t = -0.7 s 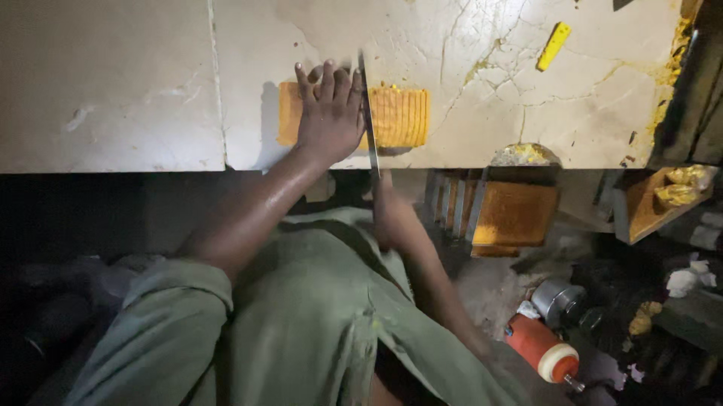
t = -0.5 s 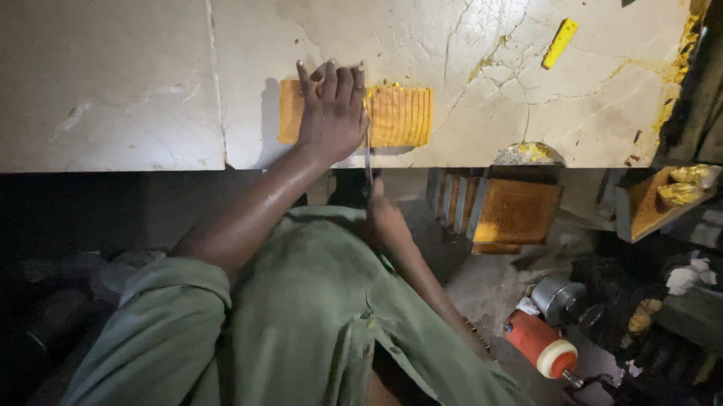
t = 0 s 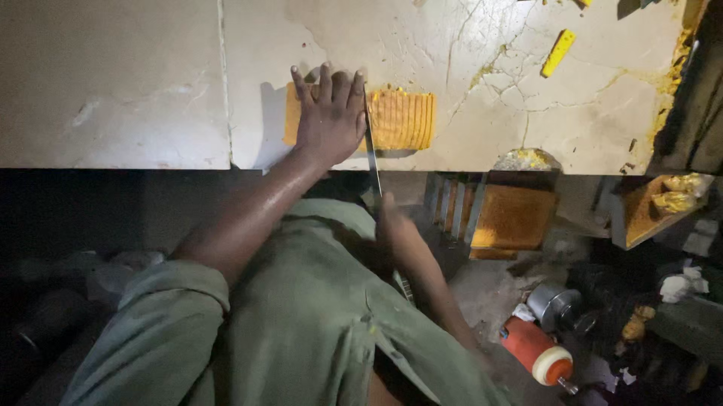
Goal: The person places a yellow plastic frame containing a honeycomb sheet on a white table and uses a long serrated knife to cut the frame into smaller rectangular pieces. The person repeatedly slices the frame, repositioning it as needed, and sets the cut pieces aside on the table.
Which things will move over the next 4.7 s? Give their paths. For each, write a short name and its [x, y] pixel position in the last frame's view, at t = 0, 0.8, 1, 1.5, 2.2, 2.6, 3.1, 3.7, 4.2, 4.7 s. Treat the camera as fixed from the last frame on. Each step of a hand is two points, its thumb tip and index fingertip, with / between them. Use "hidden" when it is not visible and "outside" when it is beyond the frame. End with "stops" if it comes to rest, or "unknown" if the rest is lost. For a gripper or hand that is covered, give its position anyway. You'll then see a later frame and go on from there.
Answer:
long serrated knife: [375, 171] [363, 163] [363, 108] [354, 138] [350, 127] [348, 149] [343, 96] [341, 103] [336, 143] [338, 169]
left hand: [362, 116]/[356, 74] [357, 118]/[349, 73] [355, 111]/[347, 68] [350, 115]/[342, 72] [344, 109]/[334, 66] [336, 107]/[331, 64] [336, 109]/[329, 67] [329, 111]/[323, 68] [329, 118]/[321, 70] [324, 115]/[316, 71]
right hand: [372, 228]/[385, 178] [363, 223]/[374, 193] [345, 176]/[371, 131] [350, 199]/[366, 166] [341, 194]/[359, 164] [338, 221]/[360, 174] [327, 174]/[355, 119] [328, 166]/[350, 124] [329, 211]/[355, 172] [319, 230]/[339, 195]

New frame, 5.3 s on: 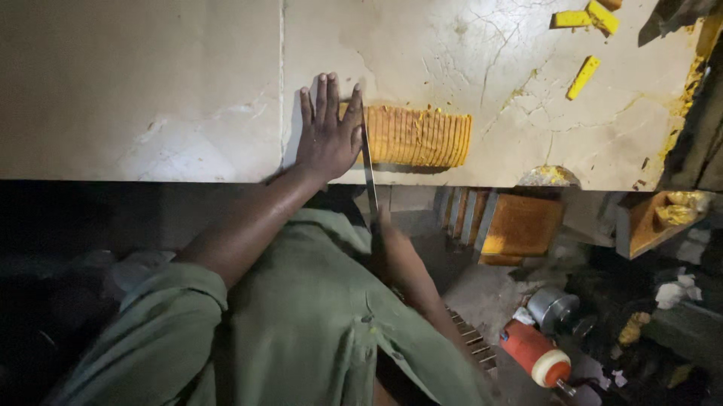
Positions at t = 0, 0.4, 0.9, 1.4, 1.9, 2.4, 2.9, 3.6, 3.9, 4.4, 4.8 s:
long serrated knife: [371, 180] [362, 111] [354, 150] [359, 191] [346, 117] [347, 186] [396, 121] [512, 113] [469, 73] outside outside
golden-brown sliced loaf: [402, 135] [402, 135] [402, 135] [402, 135] [402, 135] [402, 135] [402, 135] [402, 135] [390, 120] outside outside
yellow end slice of loaf: hidden hidden hidden hidden hidden [342, 117] [317, 95] [510, 31] [617, 45] stops
left hand: [360, 130]/[355, 86] [353, 126]/[353, 81] [351, 129]/[349, 85] [348, 131]/[346, 87] [336, 124]/[331, 82] [339, 129]/[338, 91] [328, 130]/[326, 94] [422, 102]/[428, 49] [351, 166]/[333, 120] outside outside
right hand: [362, 235]/[376, 208] [349, 179]/[365, 146] [349, 212]/[366, 179] [347, 247]/[361, 213] [332, 176]/[354, 141] [334, 252]/[354, 209] [366, 193]/[384, 169] [478, 175]/[483, 164] [440, 139]/[447, 126] outside outside

